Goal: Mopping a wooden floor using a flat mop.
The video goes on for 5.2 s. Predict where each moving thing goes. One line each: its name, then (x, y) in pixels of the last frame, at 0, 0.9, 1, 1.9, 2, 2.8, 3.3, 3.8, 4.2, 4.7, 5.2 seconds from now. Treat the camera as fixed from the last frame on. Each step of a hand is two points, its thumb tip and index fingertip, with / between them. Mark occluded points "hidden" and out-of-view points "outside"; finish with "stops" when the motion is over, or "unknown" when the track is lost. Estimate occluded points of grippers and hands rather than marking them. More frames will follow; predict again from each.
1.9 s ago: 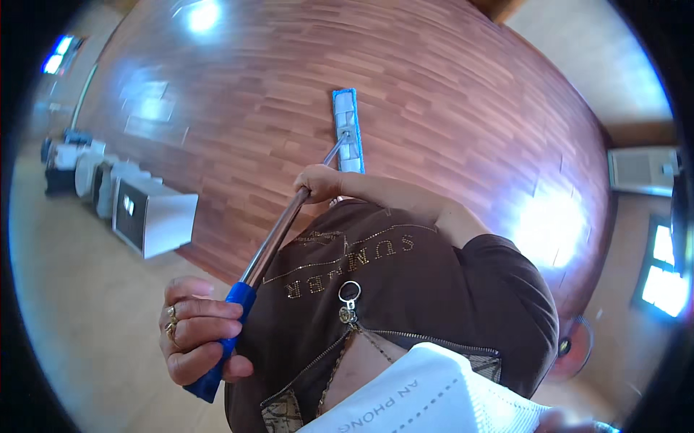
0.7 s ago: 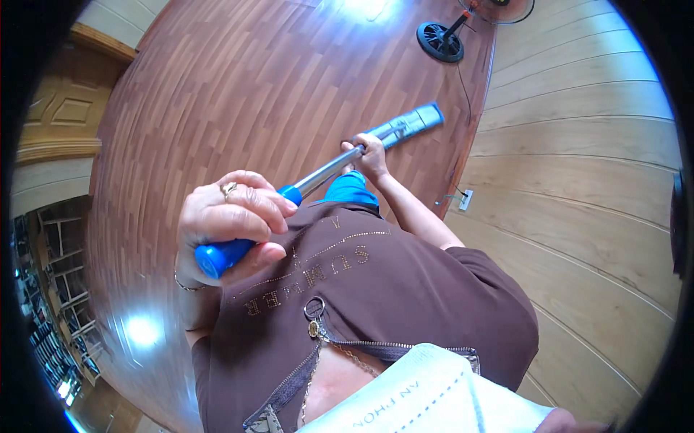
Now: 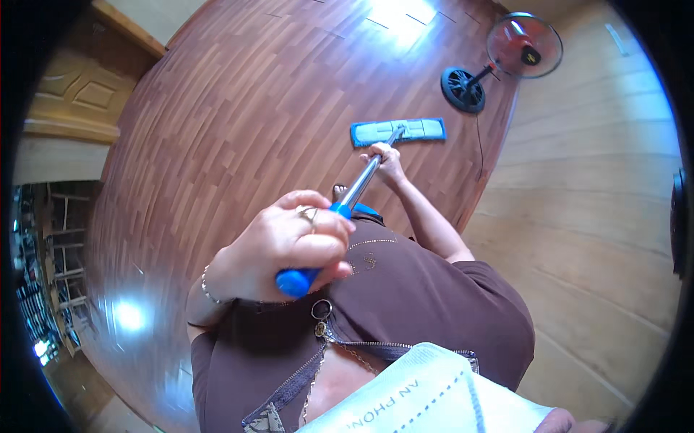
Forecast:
flat mop with blue grip and metal pole: (373, 163) (244, 211) (240, 235) (230, 124) (241, 99) (282, 98) (269, 36) (198, 50) (148, 145) (156, 213) (148, 148)
left hand: (346, 273)/(332, 266) (338, 301)/(264, 300) (329, 311)/(261, 310) (251, 185)/(213, 169) (237, 159)/(212, 146) (191, 130)/(188, 117) (202, 42)/(196, 39) (160, 48)/(148, 53) (100, 123)/(64, 129) (136, 176)/(108, 190) (149, 118)/(128, 129)
right hand: (361, 159)/(372, 160) (262, 230)/(251, 219) (257, 245)/(249, 241) (244, 138)/(241, 137) (257, 112)/(252, 111) (311, 108)/(320, 107) (297, 58)/(298, 54) (226, 70)/(223, 68) (196, 165)/(191, 170) (202, 223)/(199, 223) (176, 162)/(174, 165)

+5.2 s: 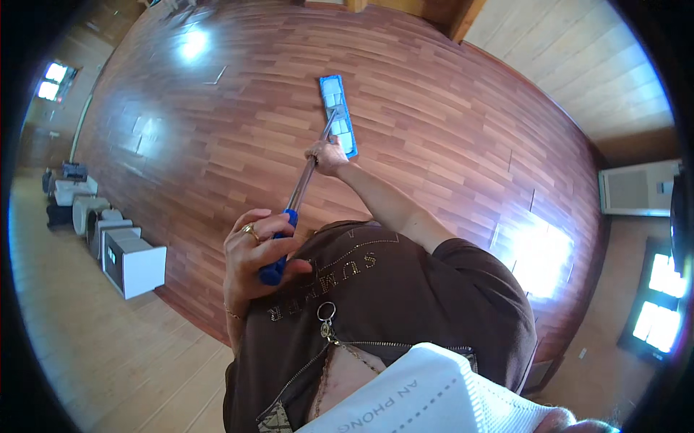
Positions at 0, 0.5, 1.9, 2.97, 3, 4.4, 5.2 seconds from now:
flat mop with blue grip and metal pole: (310, 165) (433, 147) (460, 244) (474, 119) (469, 116) (393, 124) (461, 172)
left hand: (314, 273)/(296, 244) (415, 218)/(417, 195) (433, 239)/(444, 230) (473, 157)/(473, 145) (473, 152)/(473, 141) (456, 222)/(437, 207) (429, 206)/(429, 189)
right hand: (314, 163)/(311, 161) (420, 146)/(418, 143) (444, 237)/(447, 236) (457, 123)/(457, 122) (453, 119)/(453, 117) (377, 151)/(375, 142) (450, 177)/(453, 173)

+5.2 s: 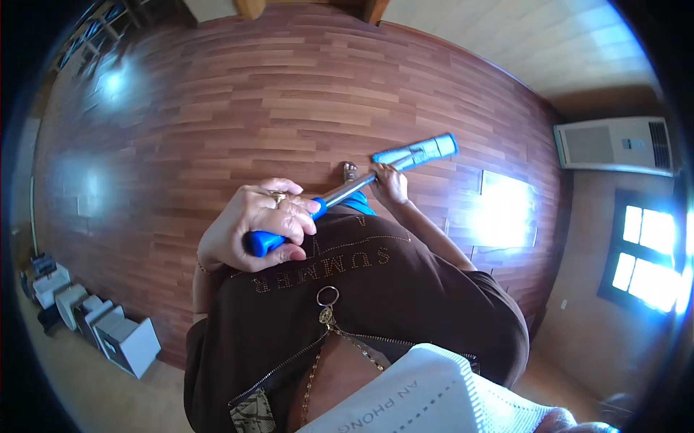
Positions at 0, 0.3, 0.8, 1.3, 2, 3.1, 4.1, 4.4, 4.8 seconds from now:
flat mop with blue grip and metal pole: (368, 179) (365, 170) (258, 155) (150, 132) (156, 109) (209, 64) (228, 49) (202, 39) (161, 58)
left hand: (302, 260)/(296, 242) (310, 234)/(303, 222) (246, 283)/(227, 275) (173, 137)/(155, 143) (202, 121)/(196, 111) (247, 81)/(237, 86) (260, 70)/(259, 69) (228, 48)/(226, 49) (183, 64)/(180, 65)
right hand: (371, 176)/(372, 170) (370, 174)/(372, 170) (277, 166)/(272, 160) (179, 159)/(149, 146) (202, 109)/(169, 106) (193, 69)/(196, 50) (192, 54)/(202, 51) (194, 47)/(191, 40) (160, 63)/(152, 56)

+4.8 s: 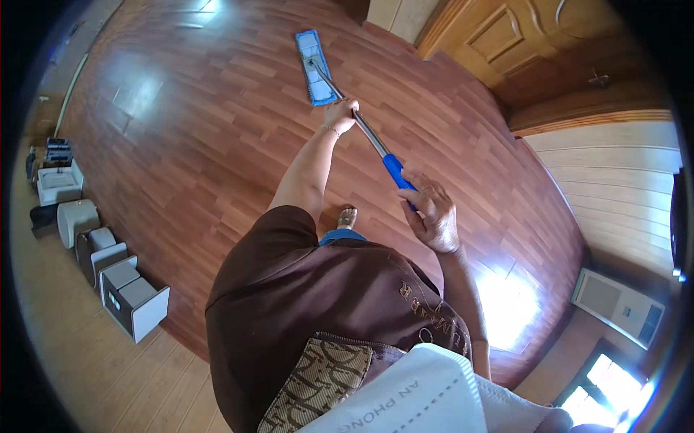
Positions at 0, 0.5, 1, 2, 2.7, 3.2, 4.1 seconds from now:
flat mop with blue grip and metal pole: (358, 117) (292, 159) (319, 244) (225, 289) (297, 271) (318, 272) (366, 369)
left hand: (357, 113)/(353, 112) (298, 146)/(289, 151) (326, 214)/(314, 217) (265, 289)/(268, 286) (312, 257)/(310, 255) (321, 239)/(311, 239) (334, 304)/(334, 306)
right hand: (403, 202)/(403, 190) (351, 222)/(347, 206) (379, 338)/(379, 330) (130, 421)/outside (310, 431)/(329, 411) (361, 379)/(364, 375) outside

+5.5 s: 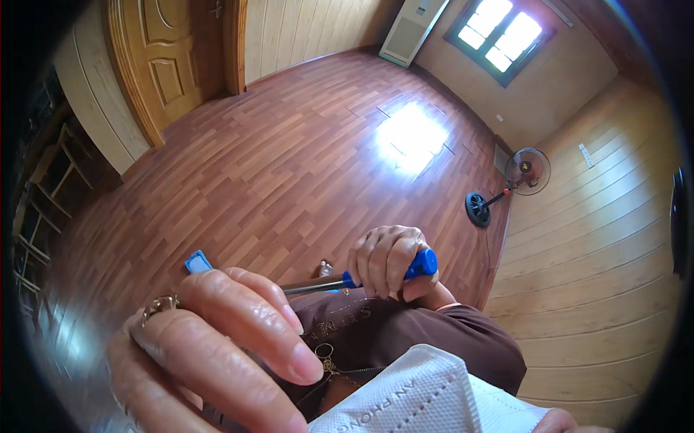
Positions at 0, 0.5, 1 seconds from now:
flat mop with blue grip and metal pole: (293, 289) (316, 290) (337, 297)
left hand: outside (284, 291)/(281, 261) (313, 292)/(304, 295)
right hand: (410, 300)/(400, 290) (410, 296)/(406, 293) (439, 307)/(437, 304)

